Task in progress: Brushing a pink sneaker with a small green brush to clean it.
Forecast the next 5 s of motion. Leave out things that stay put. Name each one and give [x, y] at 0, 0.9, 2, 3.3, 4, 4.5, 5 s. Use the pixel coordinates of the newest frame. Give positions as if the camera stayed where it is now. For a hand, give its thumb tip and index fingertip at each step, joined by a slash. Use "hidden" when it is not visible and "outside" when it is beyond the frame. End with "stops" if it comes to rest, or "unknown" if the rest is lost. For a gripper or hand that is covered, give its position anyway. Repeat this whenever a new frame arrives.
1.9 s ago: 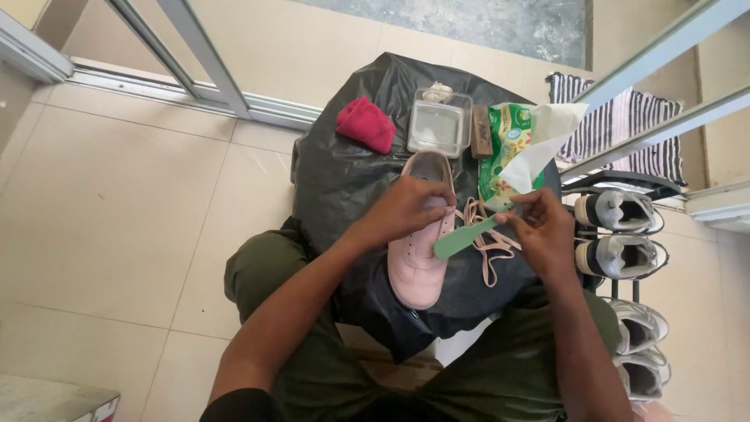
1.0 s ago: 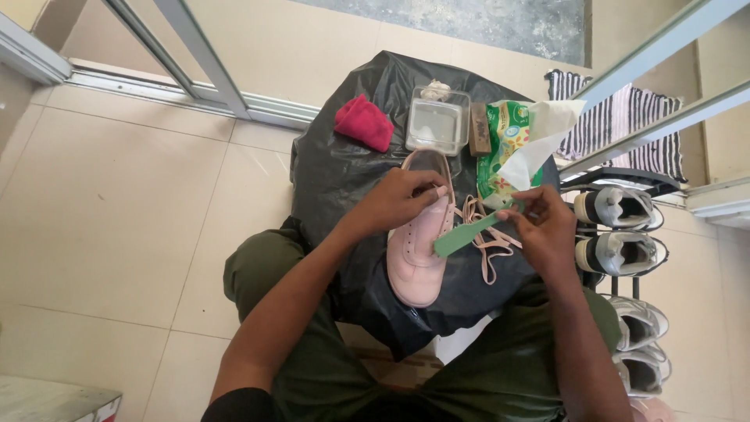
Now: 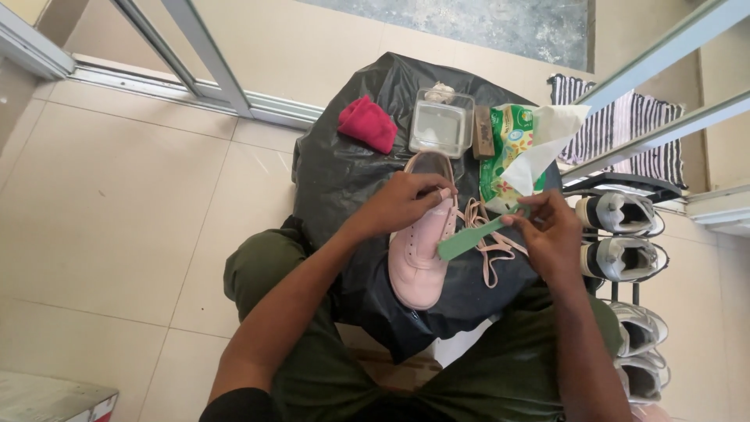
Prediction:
small green brush: [476, 234] [473, 235] [450, 257] [475, 245] [446, 270] [455, 259] [466, 248]
left hand: [443, 194]/[456, 191] [435, 202]/[454, 188] [439, 202]/[454, 195] [436, 201]/[452, 194] [439, 200]/[454, 193] [455, 213]/[464, 188] [450, 211]/[461, 190]
right hand: [508, 217]/[524, 199] [506, 215]/[516, 200] [471, 238]/[482, 220] [499, 223]/[509, 204] [463, 245]/[469, 225] [478, 237]/[485, 216] [488, 227]/[500, 208]

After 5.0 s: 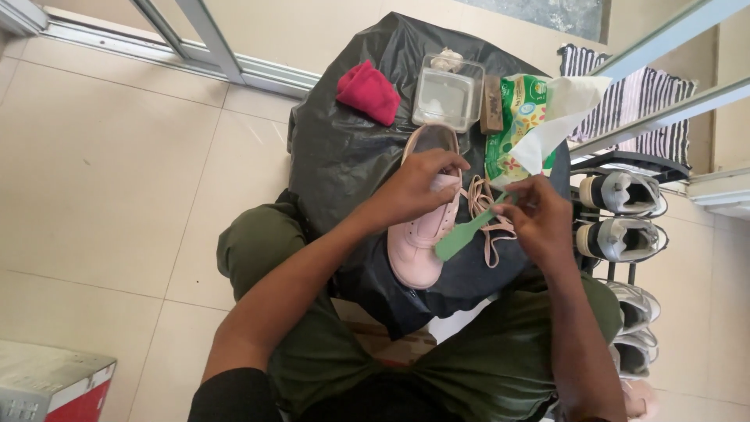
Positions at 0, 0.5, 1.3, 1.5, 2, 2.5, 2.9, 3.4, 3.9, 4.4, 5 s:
small green brush: [470, 229] [475, 227] [458, 241] [461, 236] [450, 248] [445, 254] [453, 241] [443, 243] [438, 248] [444, 246] [482, 219]
right hand: [494, 206]/[508, 187] [502, 205]/[515, 188] [481, 217]/[490, 196] [487, 215]/[498, 196] [476, 226]/[486, 205] [467, 231]/[477, 211] [479, 216]/[490, 198] [470, 222]/[484, 203] [461, 227]/[473, 209] [468, 223]/[481, 206] [513, 198]/[530, 182]

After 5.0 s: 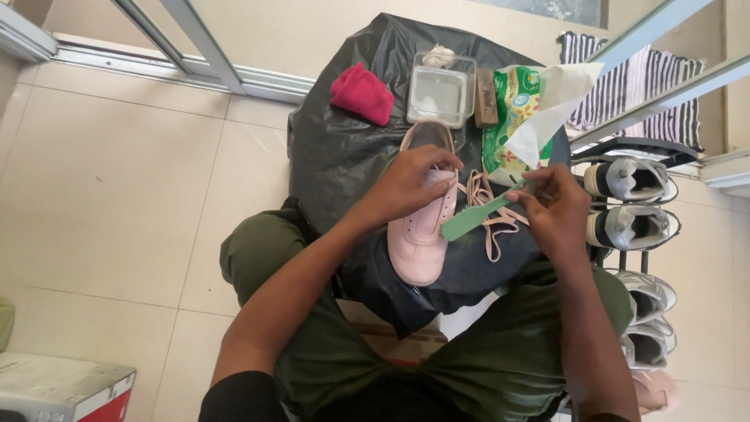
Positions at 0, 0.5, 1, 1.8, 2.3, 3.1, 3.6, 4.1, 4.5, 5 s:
small green brush: [480, 213] [476, 218] [474, 224] [458, 246] [485, 87] [474, 91] [495, 97] [504, 105] [529, 126] [468, 232]
left hand: [452, 186]/[460, 167] [450, 187]/[460, 168] [450, 185]/[460, 166] [446, 171]/[459, 161] [448, 180]/[459, 164] [454, 185]/[461, 167] [453, 186]/[461, 169] [451, 183]/[460, 166] [442, 179]/[453, 172] [442, 180]/[454, 169]
right hand: [510, 190]/[527, 174] [503, 192]/[516, 175] [501, 198]/[512, 181] [479, 222]/[485, 202] [512, 90]/[526, 88] [503, 95]/[513, 93] [526, 107]/[540, 107] [537, 116]/[547, 113] [552, 145]/[550, 138] [492, 208]/[487, 204]

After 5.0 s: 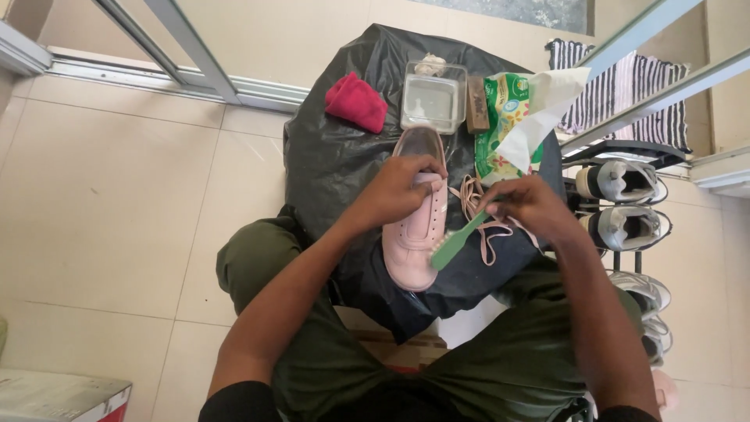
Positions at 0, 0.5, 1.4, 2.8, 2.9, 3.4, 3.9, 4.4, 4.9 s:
small green brush: [462, 236] [445, 243] [443, 244] [449, 231] [467, 208] [465, 213] [471, 208] [447, 231] [434, 244]
right hand: [485, 212]/[480, 208] [465, 219]/[459, 216] [456, 210]/[452, 205] [469, 199]/[466, 189] [493, 182]/[492, 169] [491, 183]/[487, 172] [502, 182]/[509, 163] [478, 199]/[480, 182] [456, 214]/[459, 198]

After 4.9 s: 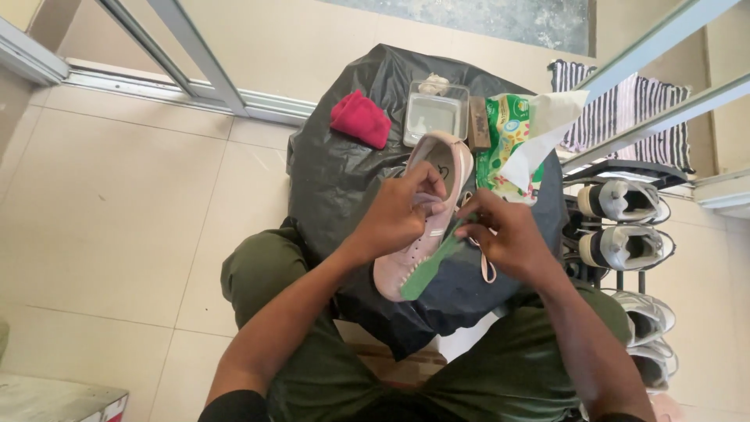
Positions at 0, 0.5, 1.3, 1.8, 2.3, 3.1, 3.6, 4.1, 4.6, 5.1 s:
small green brush: [435, 260] [442, 254] [436, 257] [434, 264] [436, 267] [434, 273] [430, 273] [437, 265] [442, 256] [459, 223]
right hand: [457, 231]/[460, 216] [467, 224]/[469, 212] [459, 228]/[460, 215] [456, 233]/[455, 222] [460, 233]/[458, 222] [455, 238]/[455, 223] [455, 237]/[454, 220] [457, 232]/[459, 218] [471, 223]/[469, 209] [496, 191]/[499, 176]

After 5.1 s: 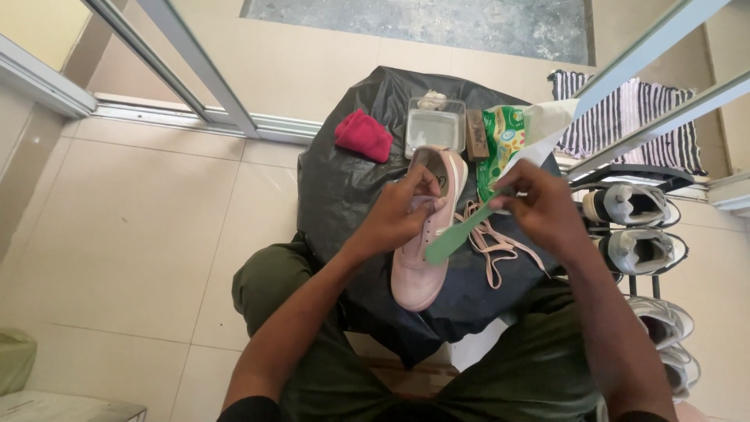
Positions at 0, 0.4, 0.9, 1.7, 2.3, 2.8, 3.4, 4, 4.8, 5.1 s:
small green brush: [461, 231] [452, 246] [455, 240] [458, 239] [468, 225] [455, 245] [444, 256] [461, 233] [460, 231] [442, 274]
right hand: [495, 200]/[497, 185] [478, 216]/[476, 203] [479, 225]/[479, 210] [466, 240]/[468, 228] [479, 222]/[482, 219] [466, 239]/[468, 234] [451, 253]/[454, 251] [470, 238]/[473, 246] [468, 235]/[470, 240] [448, 274]/[452, 278]

